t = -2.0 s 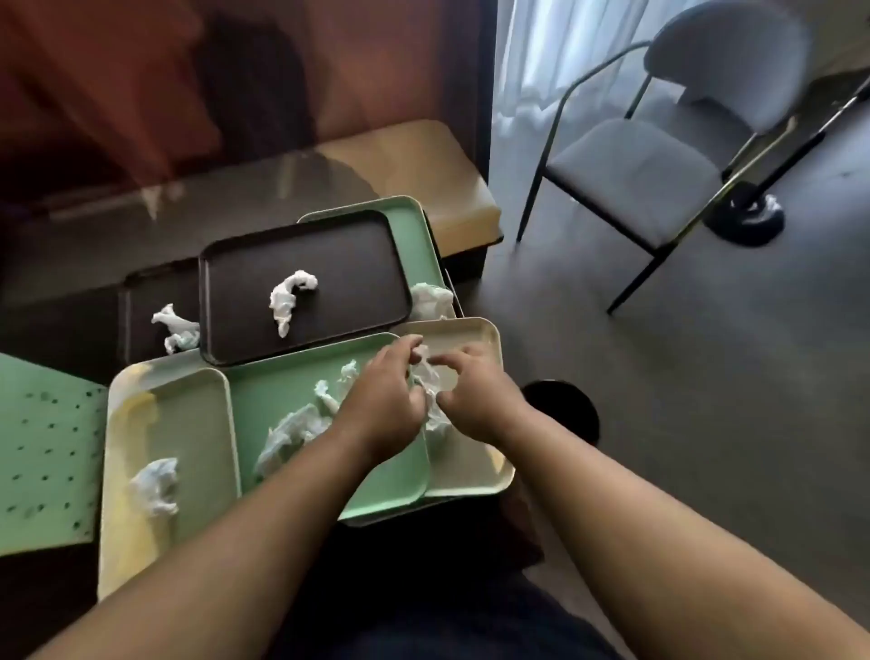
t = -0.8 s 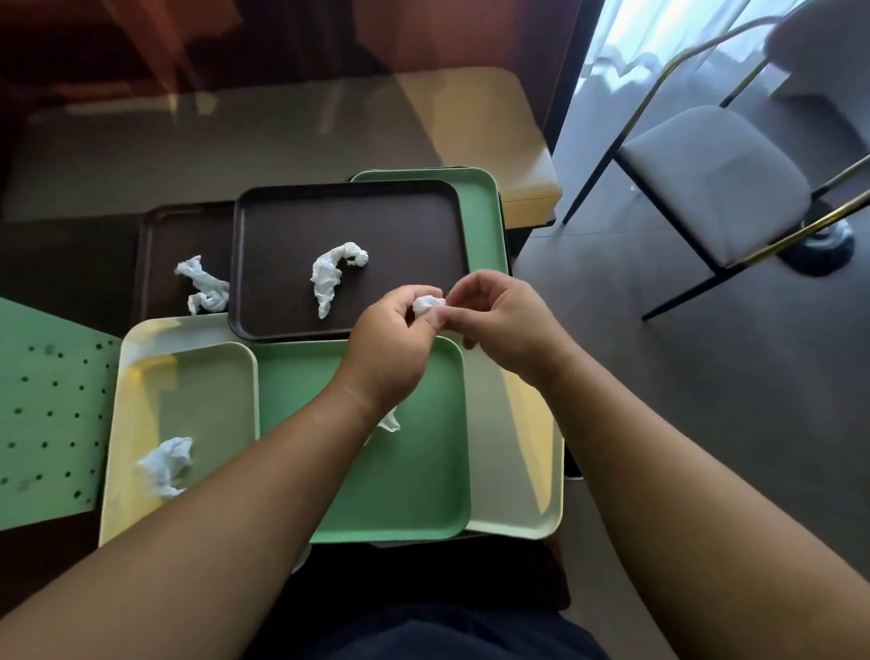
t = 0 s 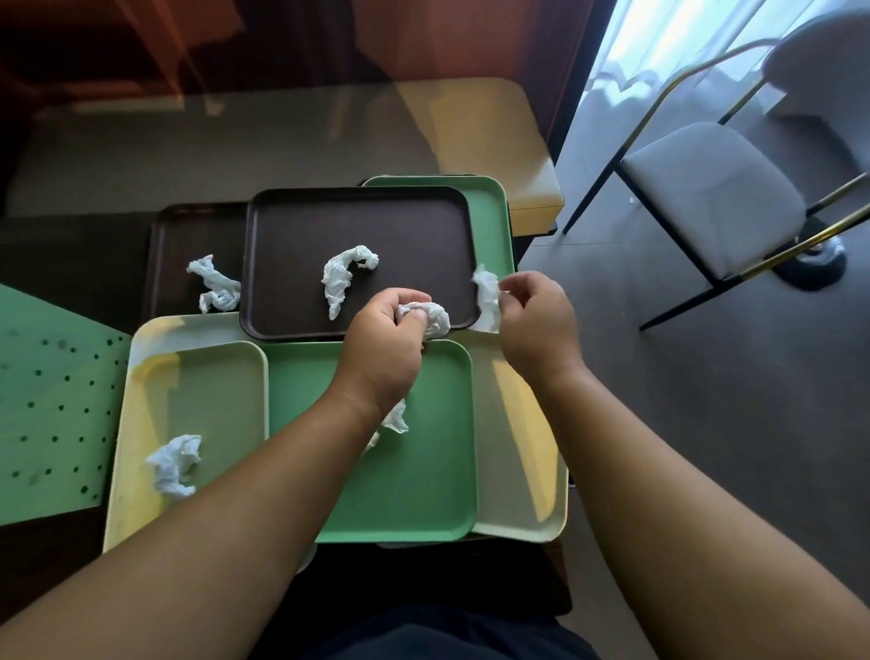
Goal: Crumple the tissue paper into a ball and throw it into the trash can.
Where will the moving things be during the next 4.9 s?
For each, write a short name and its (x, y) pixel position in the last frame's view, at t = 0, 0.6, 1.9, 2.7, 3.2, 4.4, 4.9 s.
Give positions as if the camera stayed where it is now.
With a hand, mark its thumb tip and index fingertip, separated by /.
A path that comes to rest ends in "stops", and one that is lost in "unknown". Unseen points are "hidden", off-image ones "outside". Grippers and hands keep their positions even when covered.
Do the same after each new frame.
crumpled white tissue wad: (427, 318) (356, 335) (294, 378) (255, 368) (291, 339) (239, 337) (396, 308)
small crumpled white tissue: (485, 298) (322, 344) hidden hidden hidden hidden hidden
crumpled white tissue: (175, 464) (175, 464) hidden (158, 377) hidden hidden hidden
twisted white tissue: (215, 284) (215, 284) (215, 284) (215, 284) (215, 284) (166, 274) hidden
left hand: (415, 309)/(430, 304) (301, 329)/(313, 316) (132, 428)/(176, 414) (99, 396)/(113, 385) (174, 363)/(186, 358) (85, 321)/(93, 321) (363, 286)/(393, 294)
right hand: (510, 292)/(500, 285) (333, 348)/(329, 342) (168, 439)/(148, 443) (167, 387)/(170, 392) (331, 302)/(333, 233) (171, 273)/(175, 284) (371, 339)/(364, 306)

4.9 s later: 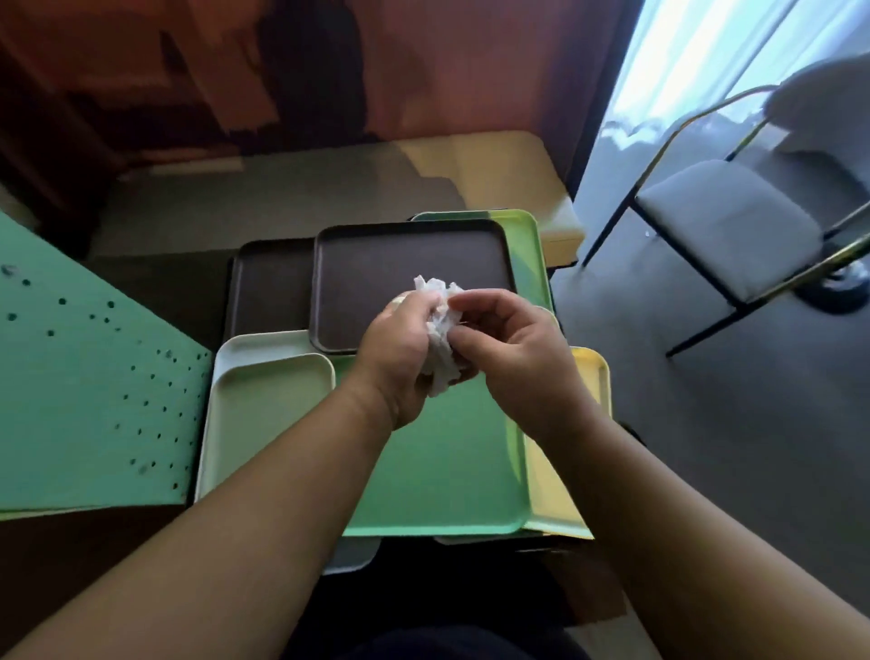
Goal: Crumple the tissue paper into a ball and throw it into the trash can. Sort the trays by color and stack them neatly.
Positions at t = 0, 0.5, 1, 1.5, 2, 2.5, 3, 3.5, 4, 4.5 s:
crumpled white tissue wad: (439, 331) (609, 410) (656, 491) (621, 459) (589, 473) (589, 473) (589, 473) (589, 473) hidden hidden
small beige tray: (564, 449) (564, 449) (564, 449) (564, 449) (564, 449) (564, 449) (589, 434) (579, 346) (313, 425) (272, 452)
left hand: (439, 293)/(460, 301) (786, 389)/(841, 435) (802, 453)/(814, 468) (704, 440)/(705, 432) (722, 413)/(715, 392) (652, 388)/(636, 367) (620, 421)/(603, 403) (489, 357)/(463, 333) (265, 460)/(241, 433) (237, 502)/(182, 464)
right hand: (453, 331)/(447, 305) (817, 446)/(778, 402) (784, 479)/(777, 488) (734, 429)/(717, 447) (731, 407)/(727, 405) (626, 386)/(630, 364) (629, 395)/(619, 386) (648, 295)/(616, 304) (385, 454)/(377, 453) (331, 495)/(338, 476)

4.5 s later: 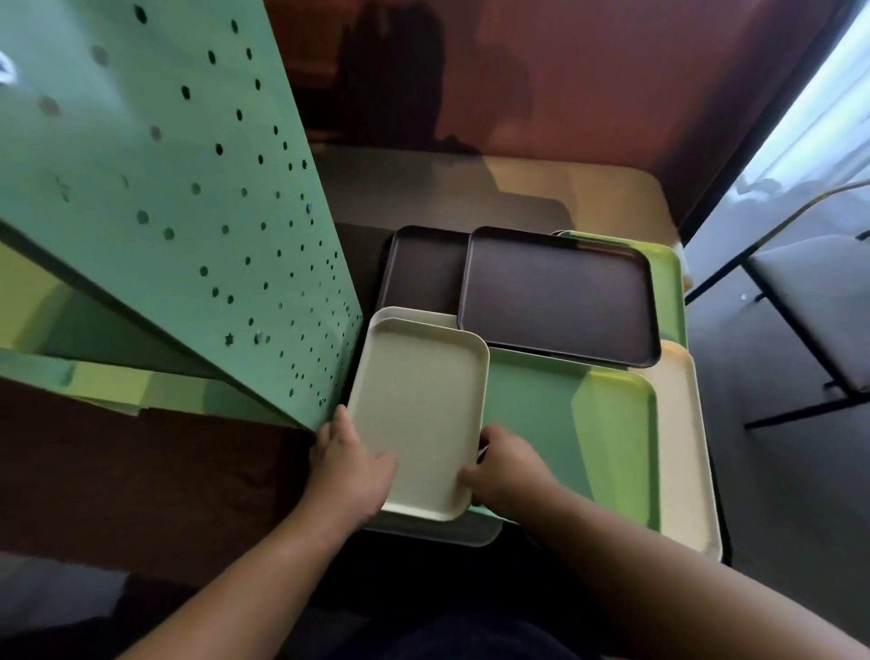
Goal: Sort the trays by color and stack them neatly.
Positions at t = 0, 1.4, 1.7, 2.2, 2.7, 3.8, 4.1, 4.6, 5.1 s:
small beige tray: (417, 416) (532, 448) (540, 433) (536, 436) (569, 376) (553, 292) (564, 296) (565, 334) (584, 398)
green tray: (560, 442) (560, 442) (560, 442) (537, 445) (569, 381) (553, 300) (569, 304) (586, 335) (606, 398)
dark brown tray: (559, 297) (559, 297) (559, 297) (559, 297) (559, 297) (524, 352) (512, 370) hidden hidden
white tray: (680, 449) (680, 449) (680, 449) (680, 449) (680, 449) (680, 449) (680, 449) (680, 449) (675, 529)
left hand: (385, 453)/(336, 407) (446, 387)/(443, 384) (465, 450)/(469, 440) (460, 439)/(420, 393) (482, 378)/(464, 347) (506, 281)/(463, 262) (494, 244)/(439, 210) (537, 332)/(527, 317) (557, 375)/(549, 352)
right hand: (466, 469)/(467, 454) (614, 447)/(597, 414) (626, 422)/(617, 407) (639, 433)/(649, 406) (673, 371)/(684, 341) (629, 291)/(649, 294) (642, 314)/(636, 316) (791, 380)/(730, 391) (707, 447)/(715, 450)

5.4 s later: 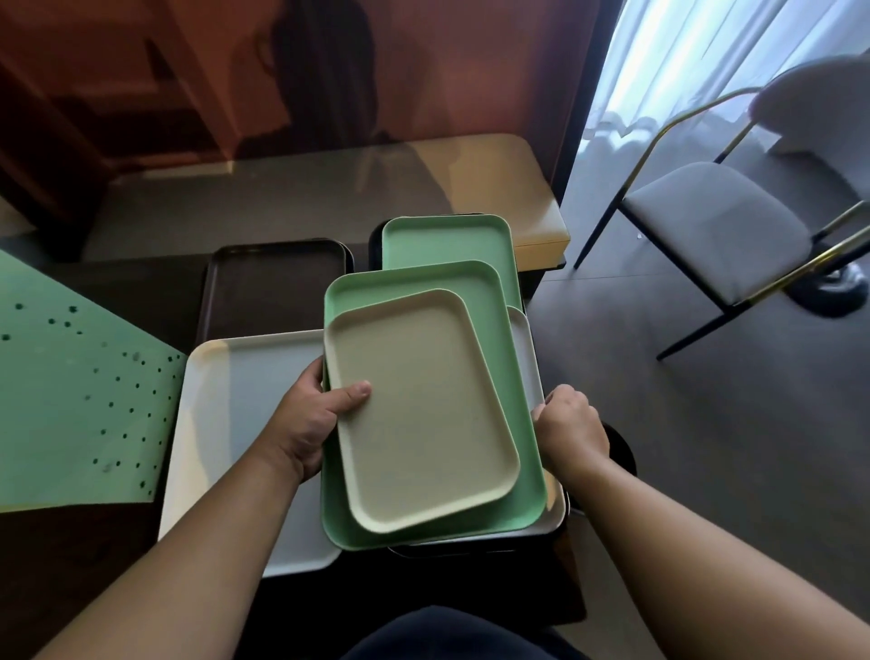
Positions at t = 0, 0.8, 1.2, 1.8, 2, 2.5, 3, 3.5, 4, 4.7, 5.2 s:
small beige tray: (420, 408) (437, 391) (464, 387) (509, 348) (508, 344) (497, 338) (403, 335) (328, 383) (334, 400) (315, 413) (315, 376)
green tray: (431, 406) (444, 388) (467, 385) (496, 349) (494, 345) (482, 343) (381, 357) (303, 407) (307, 429) (288, 440) (287, 401)
green tray: (450, 252) (450, 252) (450, 252) (421, 289) (420, 283) (384, 295) (253, 310) hidden hidden hidden hidden
white tray: (252, 442) (252, 442) (252, 442) (252, 442) (252, 442) (252, 442) (252, 442) (252, 442) (252, 442) (211, 451) (203, 403)
left hand: (367, 390)/(361, 364) (381, 350)/(373, 319) (406, 326)/(387, 306) (389, 350)/(371, 341) (377, 344)/(368, 332) (345, 339)/(351, 326) (255, 373)/(270, 368) (194, 423)/(236, 419) (171, 534)/(168, 492) (175, 495)/(191, 510) (150, 438)/(179, 435)
right hand: (548, 406)/(551, 411) (545, 363)/(529, 362) (516, 365)/(517, 373) (550, 353)/(545, 357) (544, 349)/(540, 355) (537, 343)/(533, 347) (443, 339)/(442, 337) (370, 405)/(382, 385) (356, 422)/(368, 404) (339, 434)/(354, 412) (345, 396)/(355, 368)

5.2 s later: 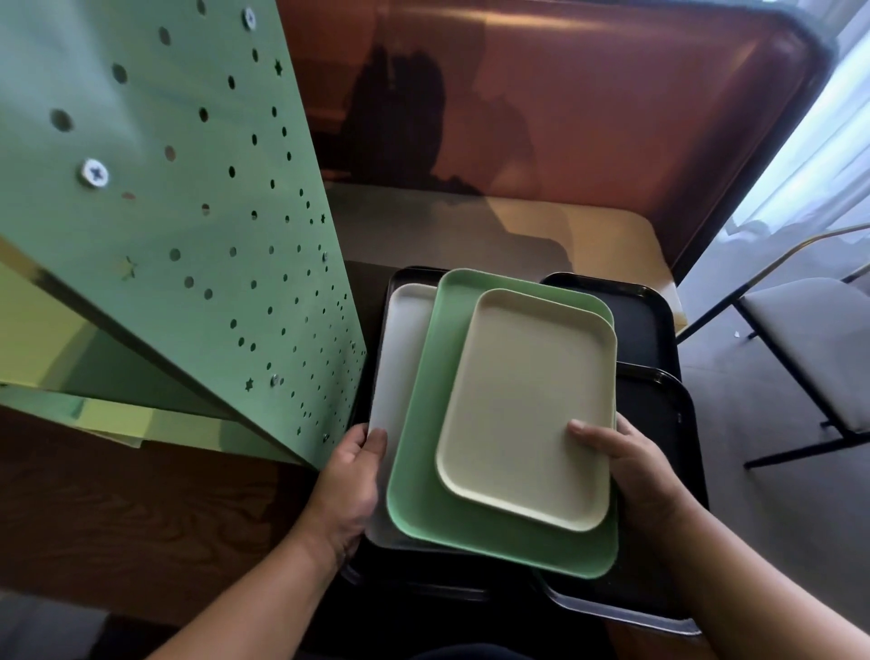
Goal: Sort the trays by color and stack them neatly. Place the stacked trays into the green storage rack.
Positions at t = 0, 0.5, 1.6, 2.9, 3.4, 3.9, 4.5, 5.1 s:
small beige tray: (529, 406) (535, 415) (444, 413) (516, 366) (642, 311) hidden hidden hidden
green tray: (507, 422) (515, 430) (451, 414) (517, 373) (636, 335) hidden hidden hidden
white tray: (400, 401) (447, 555) hidden hidden (560, 461) (776, 31) hidden hidden
dark brown tray: (415, 276) (415, 276) (462, 275) hidden hidden (761, 89) hidden outside
left hand: (382, 423)/(390, 427) (449, 445)/(445, 426) (407, 451)/(410, 441) (485, 394)/(456, 372) (579, 305)/(540, 266) unknown
right hand: (568, 432)/(563, 407) (579, 435)/(566, 418) (541, 355)/(512, 374) (619, 379)/(607, 363) (805, 311)/(746, 329) unknown

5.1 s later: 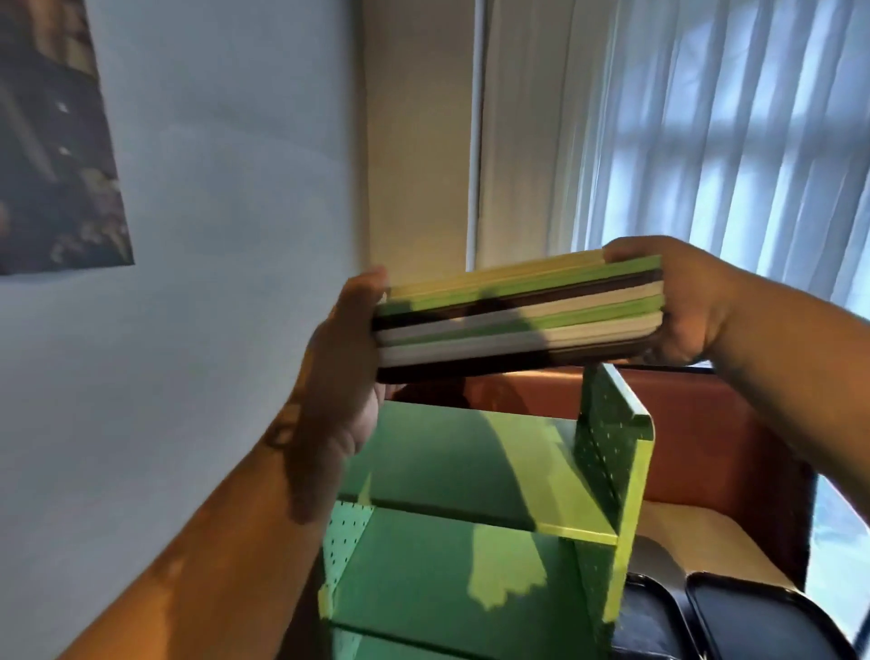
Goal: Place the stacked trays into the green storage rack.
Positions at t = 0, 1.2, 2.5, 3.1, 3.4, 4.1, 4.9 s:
small beige tray: (492, 274) (442, 402) (434, 416) (443, 413) (445, 414) (462, 404) (468, 399)
small beige tray: hidden (439, 434) (429, 452) (419, 443) (425, 442) (451, 429) (448, 427)
green tray: (517, 287) (454, 457) (441, 471) (426, 457) (428, 457) (453, 446) (448, 442)
dark brown tray: (517, 299) (455, 479) (440, 492) (420, 476) (423, 475) (448, 463) (443, 459)
white tray: (517, 314) (454, 490) (442, 505) (419, 487) (423, 485) (448, 472) (440, 468)
green tray: (517, 327) (459, 502) (449, 517) (419, 497) (423, 494) (448, 480) (439, 476)
white tray: (517, 342) (452, 511) (449, 526) (418, 507) (422, 502) (452, 490) (439, 484)
dark brown tray: (517, 362) (445, 525) (454, 538) (429, 521) (434, 516) (454, 502) (442, 494)
left hand: (394, 275)/(424, 306) (362, 424)/(372, 388) (401, 524)/(356, 418) (427, 541)/(383, 407) (418, 521)/(385, 415) (428, 491)/(392, 417) (416, 487)/(401, 438)
right hand: (589, 268)/(574, 292) (551, 424)/(546, 448) (549, 435)/(533, 418) (457, 502)/(465, 458) (462, 506)/(479, 466) (505, 469)/(503, 444) (474, 466)/(484, 452)

